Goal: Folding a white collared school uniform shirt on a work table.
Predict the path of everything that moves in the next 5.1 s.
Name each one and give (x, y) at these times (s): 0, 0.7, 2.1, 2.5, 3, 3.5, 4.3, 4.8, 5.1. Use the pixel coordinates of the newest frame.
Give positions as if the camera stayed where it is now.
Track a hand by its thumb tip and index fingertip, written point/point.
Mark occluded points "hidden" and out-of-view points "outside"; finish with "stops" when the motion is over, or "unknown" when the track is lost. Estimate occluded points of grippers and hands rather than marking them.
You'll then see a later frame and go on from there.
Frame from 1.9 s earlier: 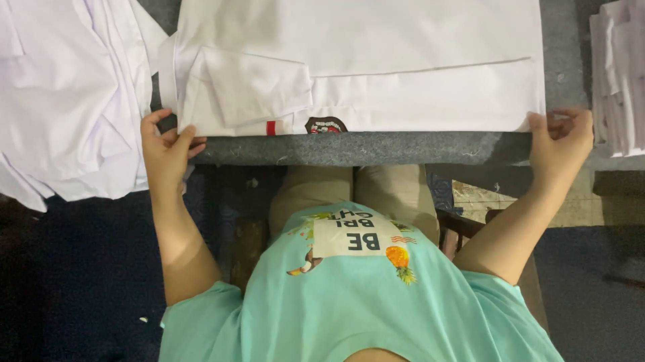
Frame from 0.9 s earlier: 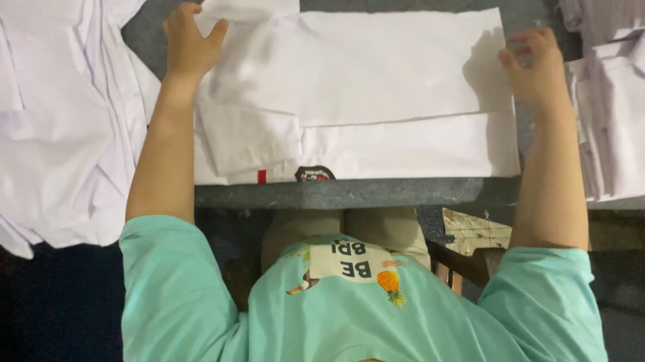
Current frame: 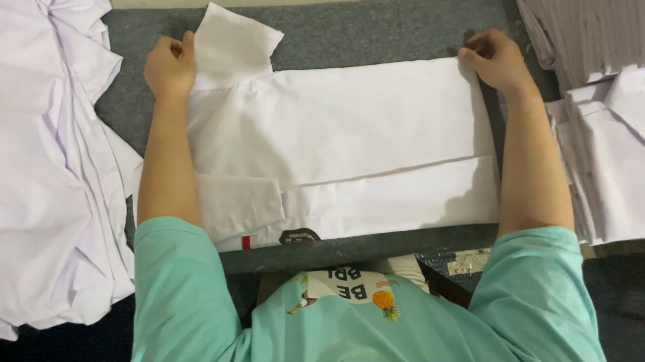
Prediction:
white collared uniform shirt with badge: (343, 166) (333, 179) (334, 175) (332, 177) (328, 184) stops
left hand: (189, 39)/(185, 53) (172, 191)/(170, 170) (173, 141)/(157, 117) (174, 148)/(164, 120) (147, 219)/(137, 209) (175, 243)/(152, 244) (167, 237)/(162, 245) (170, 242)/(165, 257) (173, 245)/(153, 244)
right hand: (464, 52)/(470, 49) (504, 161)/(495, 152) (478, 126)/(497, 142) (479, 138)/(489, 136) (507, 198)/(507, 204) (498, 215)/(510, 216) (505, 226)/(511, 230) (497, 229)/(505, 207) (505, 213)/(508, 204)

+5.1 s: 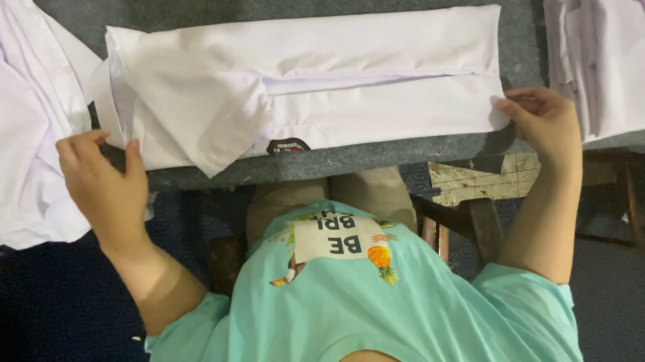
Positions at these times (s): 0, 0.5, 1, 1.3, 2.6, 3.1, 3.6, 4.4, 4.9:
left hand: (141, 143)/(117, 139) (459, 157)/(476, 112) (467, 163)/(468, 132) (297, 111)/(288, 92) unknown
right hand: (500, 106)/(504, 98) (488, 79)/(502, 61) (500, 74)/(500, 64) (486, 73)/(496, 70) (485, 3)/outside (488, 8)/(496, 1) (474, 25)/(478, 13) (474, 47)/(485, 0) (495, 26)/outside

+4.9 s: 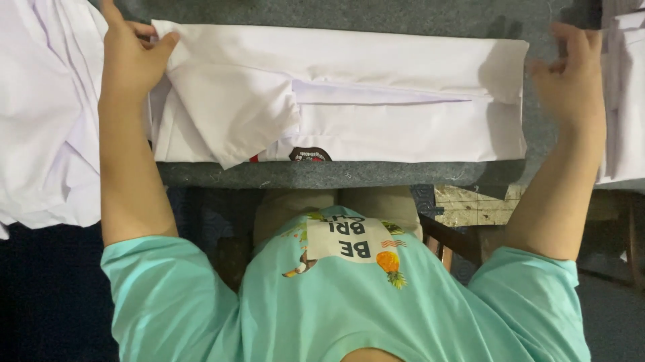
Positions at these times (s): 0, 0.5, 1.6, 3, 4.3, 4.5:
left hand: (176, 38)/outside (171, 50)/(179, 35) (169, 16)/(155, 17) (207, 130)/(216, 113) (253, 88)/(228, 54) (233, 71)/(199, 45)
right hand: (533, 65)/(545, 31) (260, 157)/(233, 126) (515, 12)/(521, 37) (289, 98)/(295, 100) (275, 114)/(259, 81) (281, 110)/(271, 72)

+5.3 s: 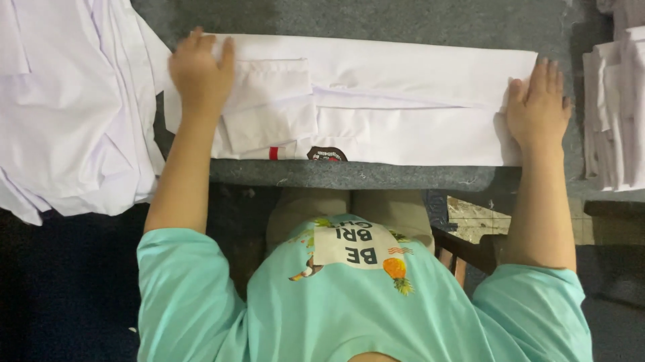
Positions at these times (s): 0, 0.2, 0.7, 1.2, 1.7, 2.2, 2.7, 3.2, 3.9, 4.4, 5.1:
white collared uniform shirt with badge: (358, 101) (356, 101) (358, 103) (364, 103) (376, 107) (377, 72) (375, 72) (365, 81) (331, 104) (346, 96) (347, 102)
left hand: (227, 43)/(209, 36) (178, 47)/(159, 60) (157, 120)/(147, 114) (191, 154)/(203, 144) (223, 86)/(214, 76) outside (370, 200)/(410, 174) (368, 194)/(422, 183) (265, 70)/(244, 48) (295, 20)/(280, 9) (294, 69)/(282, 60)
right hand: (518, 82)/(543, 61) (521, 98)/(546, 102) (511, 107)/(530, 120) (514, 106)/(537, 127) (531, 130)/(534, 130) (482, 191)/(475, 176) (524, 149)/(526, 144) (471, 160)/(486, 180) (399, 76)/(401, 72) (401, 79)/(404, 83) (405, 89)/(408, 94)

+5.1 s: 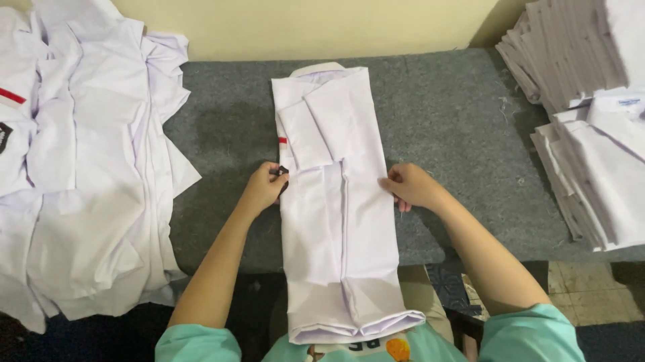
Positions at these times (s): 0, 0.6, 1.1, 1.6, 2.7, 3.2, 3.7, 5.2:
white collared uniform shirt with badge: (336, 196) (335, 191) (335, 174) (334, 168) (334, 186) (333, 190) (331, 193) (331, 168)
left hand: (289, 173)/(279, 166) (286, 96)/(276, 98) (287, 76)/(283, 75) (292, 106)/(279, 80) (310, 284)/(329, 284) (307, 313)/(330, 311) (304, 311)/(326, 292) (297, 222)/(317, 231)
right hand: (383, 182)/(387, 185) (366, 86)/(372, 89) (365, 67)/(368, 69) (365, 85)/(376, 71) (395, 279)/(370, 270) (375, 291)/(347, 281) (371, 296)/(348, 282) (370, 263)/(360, 257)

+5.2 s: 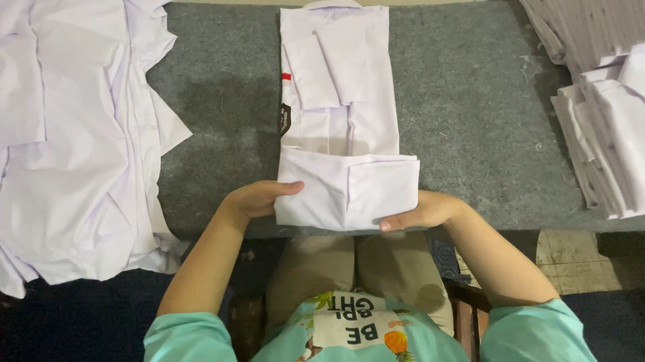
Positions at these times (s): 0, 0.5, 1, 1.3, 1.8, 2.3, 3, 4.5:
left hand: (301, 183)/(320, 194) (307, 153)/(320, 169) (289, 206)/(277, 178) (305, 213)/(289, 175) (303, 206)/(302, 188) (304, 161)/(303, 152) (302, 173)/(296, 173) (292, 161)/(287, 149)
right hand: (381, 226)/(370, 220) (370, 161)/(357, 175) (395, 213)/(398, 182) (405, 218)/(407, 185) (406, 208)/(407, 184) (395, 165)/(396, 155) (386, 167)/(393, 171) (405, 157)/(407, 144)

